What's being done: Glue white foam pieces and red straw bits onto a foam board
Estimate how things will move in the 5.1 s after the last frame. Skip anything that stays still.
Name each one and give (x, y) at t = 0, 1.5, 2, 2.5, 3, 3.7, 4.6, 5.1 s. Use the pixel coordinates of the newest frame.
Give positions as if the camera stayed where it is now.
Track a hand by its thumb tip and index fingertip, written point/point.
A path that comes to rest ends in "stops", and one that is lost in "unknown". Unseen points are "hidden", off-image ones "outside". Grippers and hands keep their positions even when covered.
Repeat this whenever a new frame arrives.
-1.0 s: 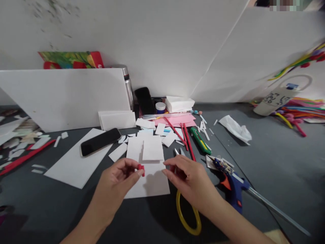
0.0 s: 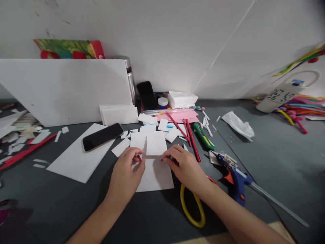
scissors with yellow and red handles: (193, 184) (193, 184) (193, 184) (193, 184) (193, 184) (193, 184) (194, 179) (198, 180)
short red straw piece: (162, 160) (162, 159) (165, 157) (165, 158) (166, 161) (167, 166) (169, 170) (169, 169)
left hand: (143, 159)/(144, 154) (160, 162)/(163, 167) (163, 160)/(165, 165) (162, 160)/(164, 165) (163, 164)/(165, 161) (172, 170)/(169, 170) (172, 172)/(170, 173) (171, 170)/(170, 173)
right hand: (167, 157)/(162, 159) (171, 161)/(163, 157) (175, 158)/(169, 154) (172, 159)/(169, 158) (170, 163)/(166, 162) (170, 166)/(169, 169) (195, 188)/(192, 169) (202, 187)/(200, 183)

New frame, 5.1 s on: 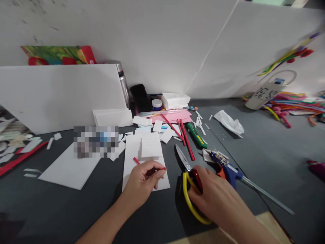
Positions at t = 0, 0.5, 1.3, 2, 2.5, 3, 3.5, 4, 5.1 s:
scissors with yellow and red handles: (193, 178) (211, 174) (174, 176) (175, 178) (176, 178) (177, 180) (182, 171) (187, 160) (187, 161)
short red straw piece: (164, 169) (156, 159) (155, 158) (156, 161) (156, 161) (156, 160) (158, 156) (159, 162) (160, 167)
left hand: (165, 170)/(165, 173) (156, 159)/(156, 163) (151, 163)/(153, 161) (154, 164)/(155, 165) (155, 164)/(156, 165) (155, 163)/(157, 166) (158, 156)/(157, 160) (160, 159)/(160, 162) (159, 170)/(163, 172)
right hand: (197, 185)/(195, 181) (204, 184)/(201, 168) (167, 198)/(167, 161) (166, 202)/(165, 163) (166, 201)/(165, 165) (166, 193)/(167, 167) (173, 172)/(174, 161) (184, 160)/(188, 159) (164, 167)/(163, 169)

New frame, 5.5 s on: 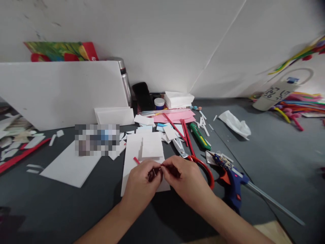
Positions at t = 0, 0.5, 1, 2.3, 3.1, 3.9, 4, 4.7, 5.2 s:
short red straw piece: (161, 167) (163, 166) (162, 167) (161, 158) stops
left hand: (159, 170)/(163, 171) (159, 168)/(165, 170) (161, 169)/(165, 176) (157, 162)/(157, 161) (157, 161)/(161, 159) (160, 162)/(165, 160) stops
right hand: (165, 167)/(162, 168) (164, 169)/(161, 168) (165, 169)/(163, 172) (164, 158)/(163, 160) (163, 158)/(163, 162) (166, 159)/(165, 164) stops

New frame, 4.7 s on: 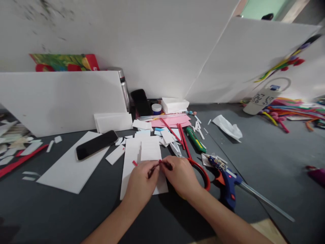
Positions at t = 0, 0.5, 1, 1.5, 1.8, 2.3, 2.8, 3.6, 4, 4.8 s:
scissors with yellow and red handles: (185, 165) (185, 165) (185, 165) (185, 165) (184, 165) (185, 166) (192, 184) (174, 184) stops
short red straw piece: (160, 161) (160, 161) (161, 161) (161, 164) (159, 163) (160, 163) (159, 165) (156, 166) (156, 166) hidden
left hand: (158, 166)/(162, 164) (158, 166)/(163, 163) (158, 165)/(164, 163) (159, 168)/(165, 161) (157, 166)/(163, 164) (158, 164)/(163, 163) (157, 166)/(163, 169) (154, 169)/(158, 178) (154, 169)/(155, 180) (155, 170)/(153, 182)
right hand: (163, 162)/(163, 167) (164, 162)/(163, 168) (164, 163)/(163, 168) (164, 166)/(160, 172) (173, 167)/(174, 171) (190, 179)/(188, 165) (183, 194)/(182, 168) (168, 200)/(167, 167) (168, 198)/(167, 169) (169, 196)/(167, 169)

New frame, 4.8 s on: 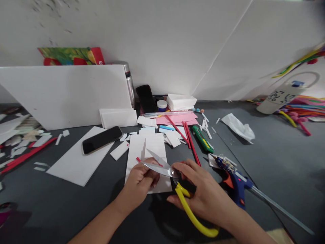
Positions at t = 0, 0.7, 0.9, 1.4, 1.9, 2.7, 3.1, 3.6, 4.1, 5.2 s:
scissors with yellow and red handles: (179, 187) (181, 186) (187, 174) (192, 166) (190, 173) stops
short red straw piece: hidden hidden (163, 165) (162, 166) (166, 169) (167, 159) stops
left hand: (159, 168)/(157, 180) (161, 166)/(159, 178) (163, 164)/(167, 167) (164, 166)/(166, 169) (167, 170)/(167, 175) (162, 165)/(163, 161) (161, 165)/(165, 162) stops
right hand: (173, 196)/(171, 168) (175, 190)/(173, 171) (180, 174)/(180, 164) (192, 167)/(195, 163) (177, 165)/(176, 165) (169, 159)/(167, 161) (168, 162)/(165, 162) (170, 163)/(168, 164) (167, 161)/(165, 164) (167, 161)/(165, 164)

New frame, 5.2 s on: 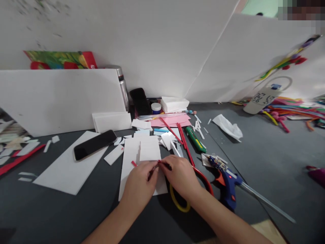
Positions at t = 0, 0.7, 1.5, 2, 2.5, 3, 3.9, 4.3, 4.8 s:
short red straw piece: (159, 161) (160, 162) (159, 162) (159, 162) (159, 161) (160, 161) (161, 168) (159, 169) (159, 165)
left hand: (156, 167)/(161, 164) (156, 168)/(161, 164) (156, 168)/(161, 164) (156, 168)/(161, 164) (156, 168)/(162, 164) (157, 168)/(162, 165) (158, 175)/(165, 166) (159, 172)/(164, 171) (161, 169)/(161, 167)
right hand: (161, 163)/(160, 166) (161, 163)/(161, 166) (161, 164)/(161, 166) (161, 163)/(161, 166) (161, 162)/(161, 165) (162, 162)/(162, 165) (163, 169)/(158, 176) (182, 174)/(188, 173) (187, 186)/(187, 171)

